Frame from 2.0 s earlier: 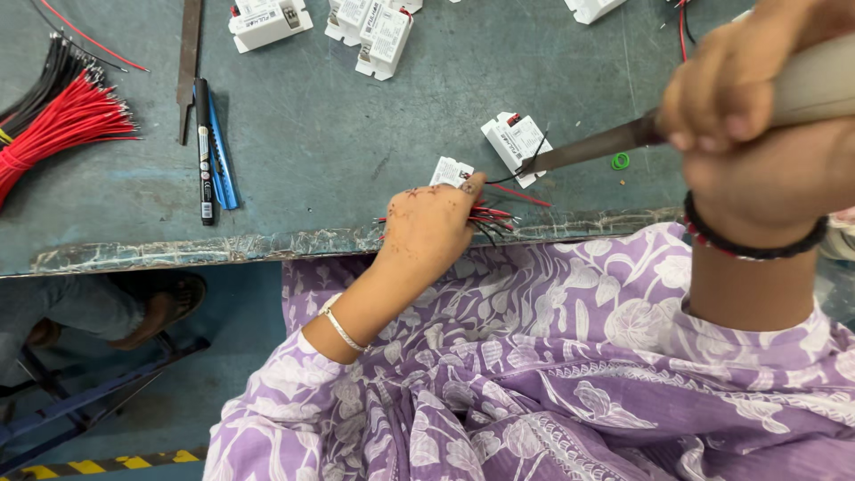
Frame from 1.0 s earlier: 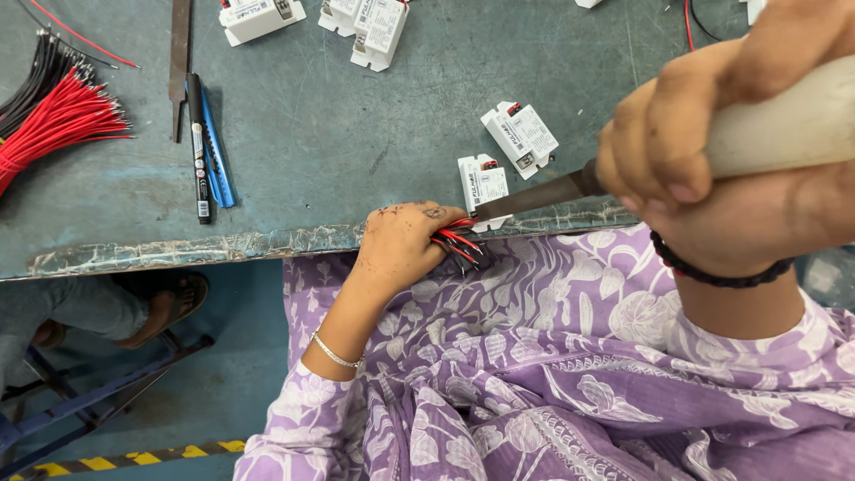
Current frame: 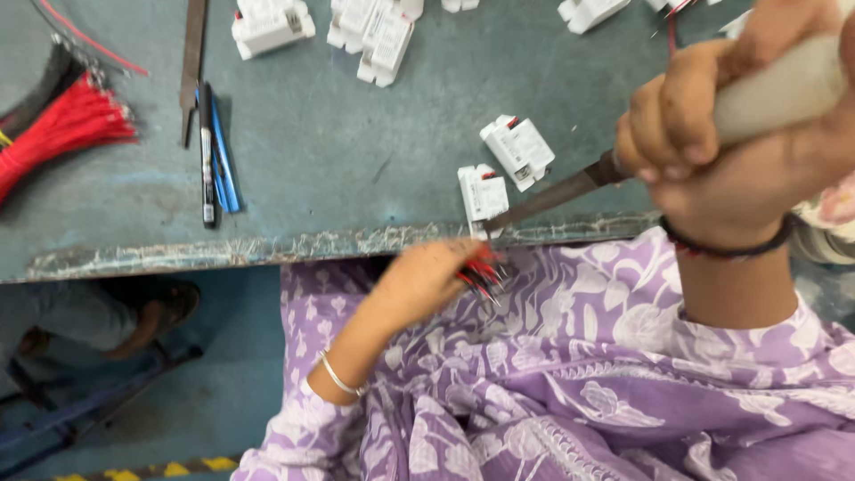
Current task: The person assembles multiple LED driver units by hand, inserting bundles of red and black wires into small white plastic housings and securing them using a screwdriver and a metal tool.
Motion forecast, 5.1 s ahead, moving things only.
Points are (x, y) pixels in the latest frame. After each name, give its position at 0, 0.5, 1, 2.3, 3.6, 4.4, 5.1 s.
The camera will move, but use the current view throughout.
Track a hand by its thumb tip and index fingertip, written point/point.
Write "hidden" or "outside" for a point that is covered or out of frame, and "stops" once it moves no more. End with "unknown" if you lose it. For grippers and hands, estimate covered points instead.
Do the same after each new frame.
metal file with white handle: (628, 160) (701, 48) (736, 40) (697, 189) outside (698, 111) (678, 144)
handful of red and black wires: (477, 270) (519, 114) (574, 79) (476, 233) (512, 157) (451, 208) (390, 137)
white LED driver: (517, 150) (511, 82) outside stops
white LED driver: (592, 11) (592, 11) (592, 11) (523, 209) (490, 108) (411, 18) (411, 18)
white LED driver: hidden hidden hidden outside outside (571, 38) (419, 156)
left hand: (473, 276)/(489, 252) (511, 115)/(520, 86) (565, 94)/(567, 74) (475, 241)/(478, 227) (497, 156)/(512, 138) (444, 209)/(469, 152) (395, 146)/(383, 147)
right hand: outside/(749, 118) (639, 2)/(662, 29) outside/(712, 9) outside/(793, 134) outside (587, 54)/(607, 19) (608, 134)/(636, 114)

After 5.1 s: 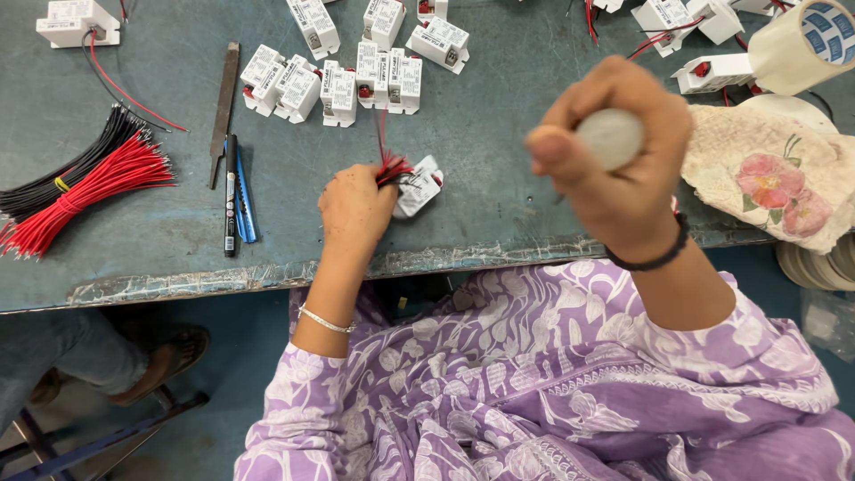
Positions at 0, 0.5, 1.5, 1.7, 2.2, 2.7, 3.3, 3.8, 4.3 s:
metal file with white handle: (601, 150) (548, 210) (709, 52) (722, 40) (674, 1) (523, 208) (601, 196) (555, 181) (551, 185)
handful of red and black wires: (390, 171) (426, 262) (419, 238) (425, 213) (421, 204) (434, 245) (451, 227) stops
white LED driver: (417, 187) (485, 277) hidden hidden hidden hidden hidden hidden hidden
white LED driver: (715, 72) (715, 72) (715, 72) (681, 49) outside (448, 182) (469, 184) (482, 187) (479, 178)
left hand: (394, 179)/(385, 180) (430, 277)/(441, 252) (423, 241)/(425, 224) (427, 218)/(428, 209) (430, 203)/(427, 194) (440, 251)/(438, 235) (454, 234)/(457, 214) (454, 241)/(460, 225) (454, 237)/(459, 227)
right hand: (542, 142)/(572, 131) (732, 116)/(600, 147) unknown

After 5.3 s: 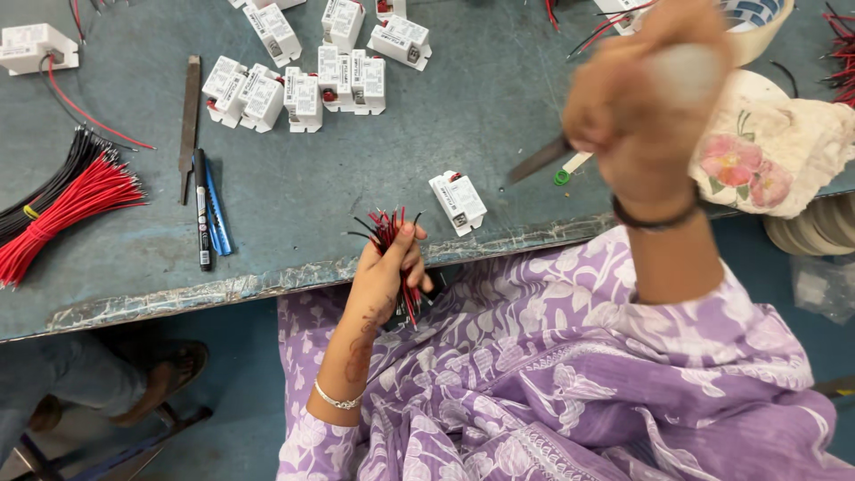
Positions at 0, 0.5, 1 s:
metal file with white handle: (594, 127) (518, 136) (505, 132)
handful of red and black wires: (395, 251) (405, 248) (402, 188)
left hand: (406, 224)/(422, 235) (419, 219)/(425, 222) (366, 157)/(391, 127)
right hand: (610, 80)/(602, 77) (427, 155)/(419, 130) (399, 197)/(390, 194)

